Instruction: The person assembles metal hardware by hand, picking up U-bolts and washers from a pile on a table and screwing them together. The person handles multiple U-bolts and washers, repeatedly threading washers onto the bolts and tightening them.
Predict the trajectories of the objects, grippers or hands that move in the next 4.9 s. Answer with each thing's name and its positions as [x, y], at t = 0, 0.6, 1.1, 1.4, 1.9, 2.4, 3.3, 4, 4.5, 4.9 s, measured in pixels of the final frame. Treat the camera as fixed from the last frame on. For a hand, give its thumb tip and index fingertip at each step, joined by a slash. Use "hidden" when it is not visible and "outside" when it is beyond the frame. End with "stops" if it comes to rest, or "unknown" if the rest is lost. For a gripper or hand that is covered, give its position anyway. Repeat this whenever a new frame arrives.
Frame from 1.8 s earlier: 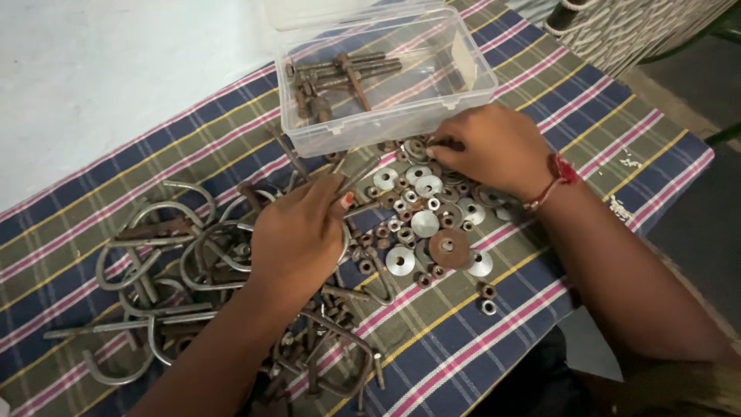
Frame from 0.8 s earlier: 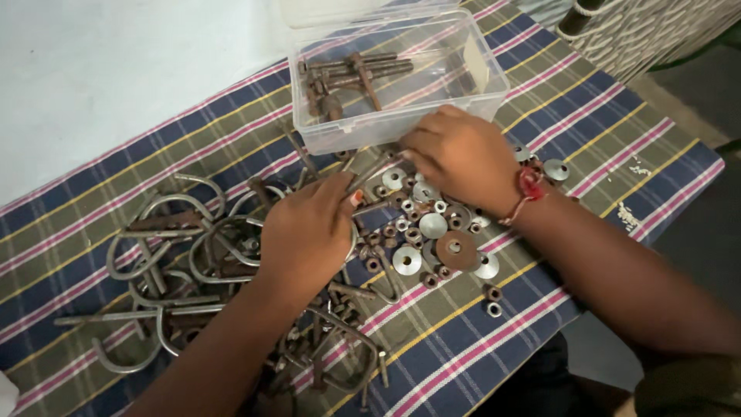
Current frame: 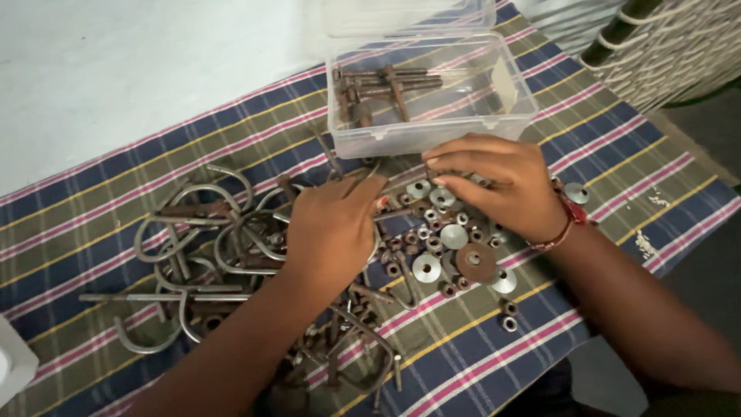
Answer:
rusty hex nut: hidden hidden hidden hidden hidden [426, 174] [430, 175] [428, 177] [433, 176] [439, 182]
right hand: [440, 181]/[433, 167] [435, 181]/[440, 178] [428, 193]/[426, 171] [426, 199]/[421, 183] [420, 218]/[411, 199] [435, 189]/[434, 173] [439, 186]/[436, 168] [438, 186]/[435, 175] [430, 187]/[429, 164] [434, 170]/[458, 182]

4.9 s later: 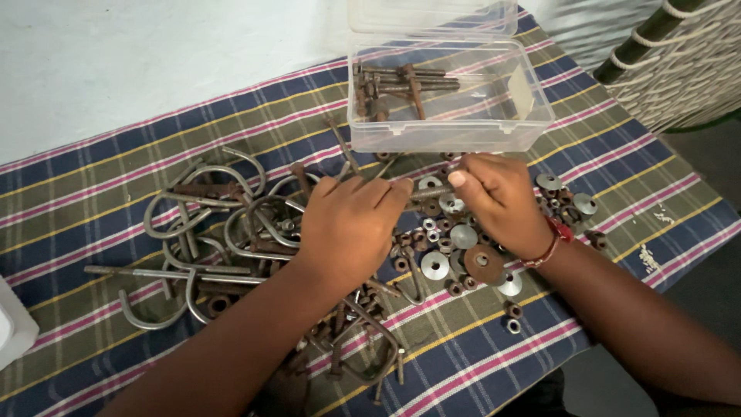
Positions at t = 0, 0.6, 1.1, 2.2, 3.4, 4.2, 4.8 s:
long steel bolt: [419, 193] [413, 183] [392, 165] [408, 179] [419, 188] stops
brown hex nut: hidden hidden hidden [440, 174] [454, 178] stops
left hand: [391, 204]/[407, 182] [390, 199]/[400, 179] [381, 184]/[381, 165] [399, 195]/[400, 175] [404, 203]/[412, 184] stops
right hand: [452, 173]/[473, 187] [434, 200]/[437, 170] [427, 226]/[419, 203] [442, 196]/[442, 177] [454, 185]/[464, 175] [452, 191]/[453, 167] [451, 197]/[453, 172]

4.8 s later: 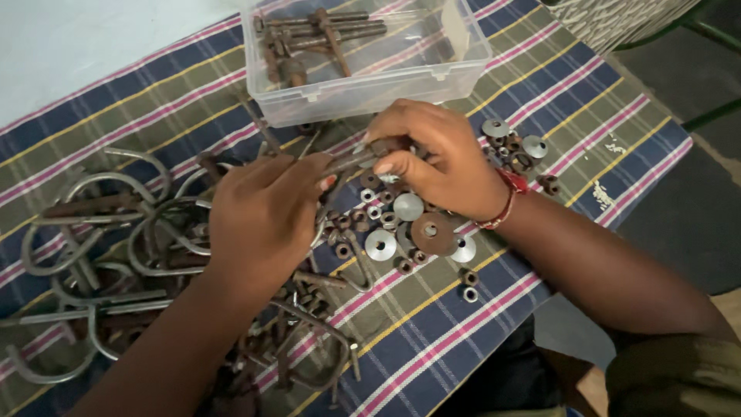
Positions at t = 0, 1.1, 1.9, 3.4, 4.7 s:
long steel bolt: [340, 163] [330, 180] [322, 175] hidden [174, 182]
brown hex nut: [380, 147] [393, 163] [389, 153] [372, 154] [362, 177]
left hand: [317, 184]/[326, 162] [319, 185]/[325, 168] [312, 185]/[323, 168] [229, 176]/[257, 155] [334, 188]/[326, 169]
right hand: [373, 170]/[374, 138] [385, 151]/[423, 174] [378, 172]/[384, 141] [375, 167]/[369, 143] [364, 197]/[365, 171]

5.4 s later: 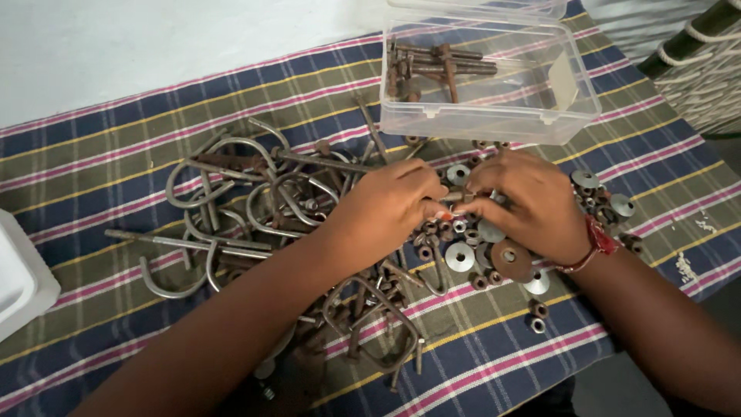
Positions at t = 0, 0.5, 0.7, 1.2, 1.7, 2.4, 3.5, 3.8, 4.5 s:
short rusty bolt: [449, 197] [453, 191] [449, 185] [454, 191] [440, 173] [440, 176] [449, 187] stops
left hand: [445, 212]/[434, 195] [440, 221]/[440, 207] [441, 209]/[438, 198] [442, 209]/[440, 195] [438, 192]/[426, 179] [440, 194]/[425, 182] [445, 202]/[431, 189] stops
right hand: [461, 214]/[473, 188] [467, 203]/[471, 196] [469, 188]/[463, 176] [461, 220]/[462, 185] [450, 226]/[450, 208] [478, 220]/[459, 207] [467, 208]/[467, 184] [470, 202]/[469, 182] [459, 228]/[464, 175]

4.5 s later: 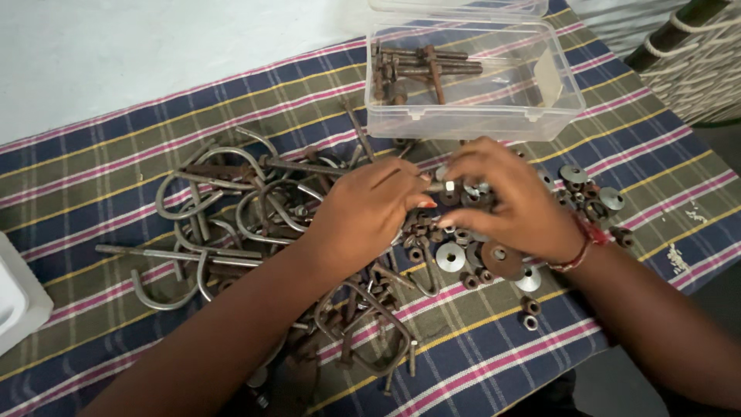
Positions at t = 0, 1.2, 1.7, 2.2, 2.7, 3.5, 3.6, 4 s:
left hand: [430, 202]/[419, 191] [422, 209]/[417, 200] [414, 184]/[410, 181] [429, 199]/[421, 194] [435, 209]/[430, 197] [360, 207]/[358, 208] [386, 262]/[378, 233] [375, 247]/[383, 230]
right hand: [444, 228]/[447, 175] [446, 208]/[457, 182] [461, 203]/[462, 201] [443, 213]/[446, 191] [442, 216]/[442, 184] [447, 210]/[449, 199] [450, 206]/[451, 194] [452, 201]/[454, 190]

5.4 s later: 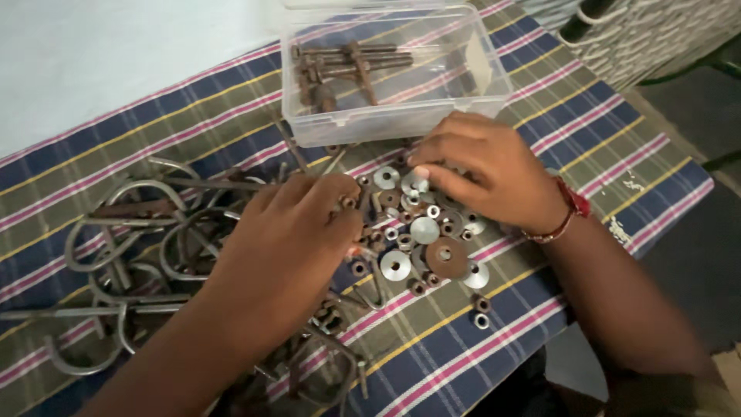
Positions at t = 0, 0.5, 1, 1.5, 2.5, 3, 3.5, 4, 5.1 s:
small thin bolt: hidden [356, 206] [342, 187] [350, 190] [368, 201] [363, 199] [362, 203] [369, 209] [371, 206]
left hand: [338, 249]/[347, 230] [339, 211]/[351, 197] [325, 190]/[336, 178] [342, 194]/[349, 173] [354, 211]/[366, 195] [359, 210]/[361, 193] [352, 209]/[362, 198] [354, 213]/[365, 212] [354, 215]/[363, 204]
right hand: [420, 174]/[420, 165] [421, 272]/[417, 265] [413, 222]/[404, 208] [408, 236]/[398, 221] [384, 208]/[379, 188] [383, 208]/[379, 183] [383, 211]/[381, 186] [383, 217]/[378, 195] [385, 224]/[389, 191]

